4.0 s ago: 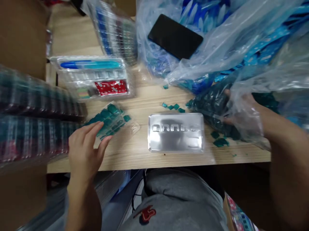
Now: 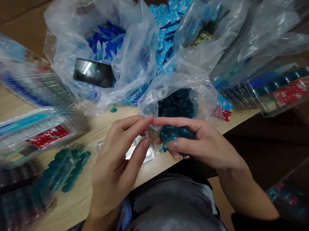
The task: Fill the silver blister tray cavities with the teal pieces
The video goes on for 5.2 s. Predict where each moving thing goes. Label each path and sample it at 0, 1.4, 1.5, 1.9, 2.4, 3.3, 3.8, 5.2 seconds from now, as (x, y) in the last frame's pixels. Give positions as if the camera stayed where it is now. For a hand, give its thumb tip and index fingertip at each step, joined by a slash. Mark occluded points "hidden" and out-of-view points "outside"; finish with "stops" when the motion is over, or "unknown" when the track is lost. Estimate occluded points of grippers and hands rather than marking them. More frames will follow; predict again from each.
handful of teal pieces: (176, 134) (136, 159) (135, 160) (134, 162) (126, 167) (136, 156) (142, 153) (143, 151)
teal piece: hidden (106, 159) (107, 159) (109, 164) (97, 159) (121, 158) (101, 150) hidden
left hand: (146, 141)/(152, 118) (107, 158)/(107, 155) (110, 160)/(111, 157) (112, 166)/(110, 168) (109, 162)/(97, 161) (121, 170)/(123, 154) (104, 156)/(101, 146) (120, 151)/(122, 142)
right hand: (163, 145)/(149, 126) (126, 163)/(120, 155) (125, 164)/(116, 155) (124, 165)/(113, 154) (125, 165)/(105, 162) (126, 158)/(126, 155) (132, 153)/(132, 151) (134, 157)/(132, 147)

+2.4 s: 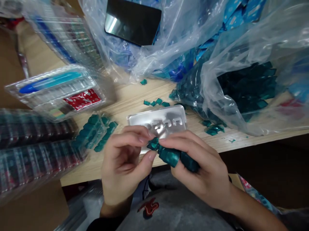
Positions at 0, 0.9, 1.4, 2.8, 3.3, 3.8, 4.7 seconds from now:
handful of teal pieces: (179, 158) (181, 144) (186, 142) (189, 141) (187, 149) (188, 159) (201, 140)
teal piece: (154, 144) (170, 146) (139, 128) hidden (144, 128) stops
teal piece: hidden hidden hidden hidden hidden (176, 142) (166, 125)
left hand: (158, 148)/(147, 143) (164, 157)/(169, 140) (138, 134)/(138, 123) (154, 132)/(159, 122) (175, 160)/(178, 140) (177, 148)/(189, 135) (166, 128)/(164, 121)
right hand: (172, 154)/(154, 146) (167, 144)/(168, 141) (172, 139)/(172, 136) (176, 144)/(174, 132) (185, 126)/(168, 129) (179, 139)/(165, 153) (185, 133)/(182, 126)

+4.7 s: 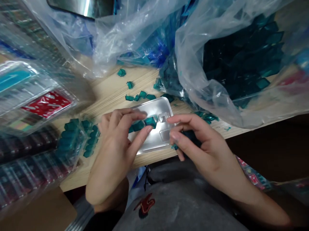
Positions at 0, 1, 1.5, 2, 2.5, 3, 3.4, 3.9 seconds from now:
handful of teal pieces: (187, 139) (179, 141) (184, 143) (200, 147) (214, 137) (213, 145) hidden hidden
teal piece: hidden hidden (160, 151) (152, 139) (169, 118) (165, 120) (160, 120) hidden
left hand: (149, 127)/(147, 119) (164, 150)/(176, 146) unknown
right hand: (168, 133)/(165, 123) (183, 121)/(162, 116) (161, 144)/(166, 138) (171, 141)/(177, 142) (188, 131)/(191, 134) (191, 141)/(193, 141) (163, 127)/(155, 119) (153, 125)/(146, 119)

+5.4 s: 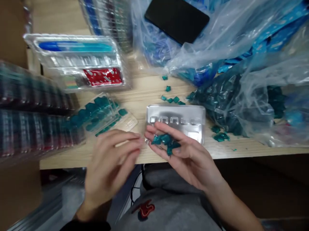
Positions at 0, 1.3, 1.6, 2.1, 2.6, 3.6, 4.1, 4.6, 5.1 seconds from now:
handful of teal pieces: (167, 142) (197, 135) (197, 136) (196, 137) (195, 136) (193, 136) (191, 133) (195, 137) (194, 130)
teal piece: hidden (149, 120) (155, 125) (150, 120) (153, 123) (153, 118) (154, 115) (157, 117) (157, 117)
right hand: (170, 153)/(159, 123) (187, 135)/(184, 127) (186, 135)/(182, 127) (187, 137)/(183, 129) (187, 136)/(184, 126) (183, 136)/(181, 126) (188, 136)/(183, 121) (216, 126)/(183, 121) (215, 129)/(187, 121)

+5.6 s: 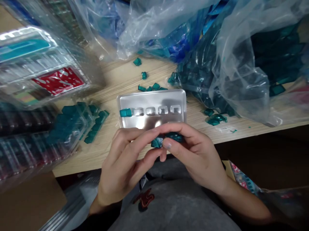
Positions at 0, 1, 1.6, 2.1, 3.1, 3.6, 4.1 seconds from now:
handful of teal pieces: (174, 137) (206, 132) (209, 140) (213, 151) (215, 128) hidden hidden
teal piece: (157, 142) (137, 112) stops
left hand: (152, 145)/(163, 127) (132, 115)/(137, 106) (136, 118)/(139, 106) unknown
right hand: (159, 140)/(155, 132) (190, 129)/(190, 134) (189, 128)/(183, 127) (262, 128)/(207, 121) (228, 142)/(201, 132) (227, 96)/(213, 81) unknown

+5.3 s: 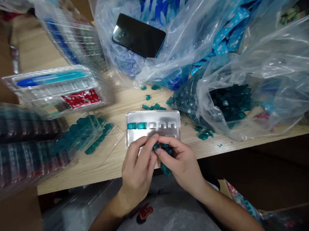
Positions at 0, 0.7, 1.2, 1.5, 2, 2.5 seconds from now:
handful of teal pieces: (165, 157) (185, 145) (181, 142) (188, 141) (186, 148) (194, 140)
teal piece: (155, 147) (153, 124) (155, 126) (155, 126) (155, 126) hidden
teal piece: hidden hidden hidden hidden (146, 136) (163, 125)
left hand: (149, 148)/(158, 137) (149, 132)/(154, 127) (173, 155)/(177, 147) (178, 157)/(184, 149) (142, 141)/(142, 130) (154, 131)/(164, 123)
right hand: (156, 150)/(151, 140) (177, 131)/(173, 126) (183, 126)/(174, 121) (194, 127)/(183, 122) (173, 142)/(169, 141) (187, 132)/(185, 129)

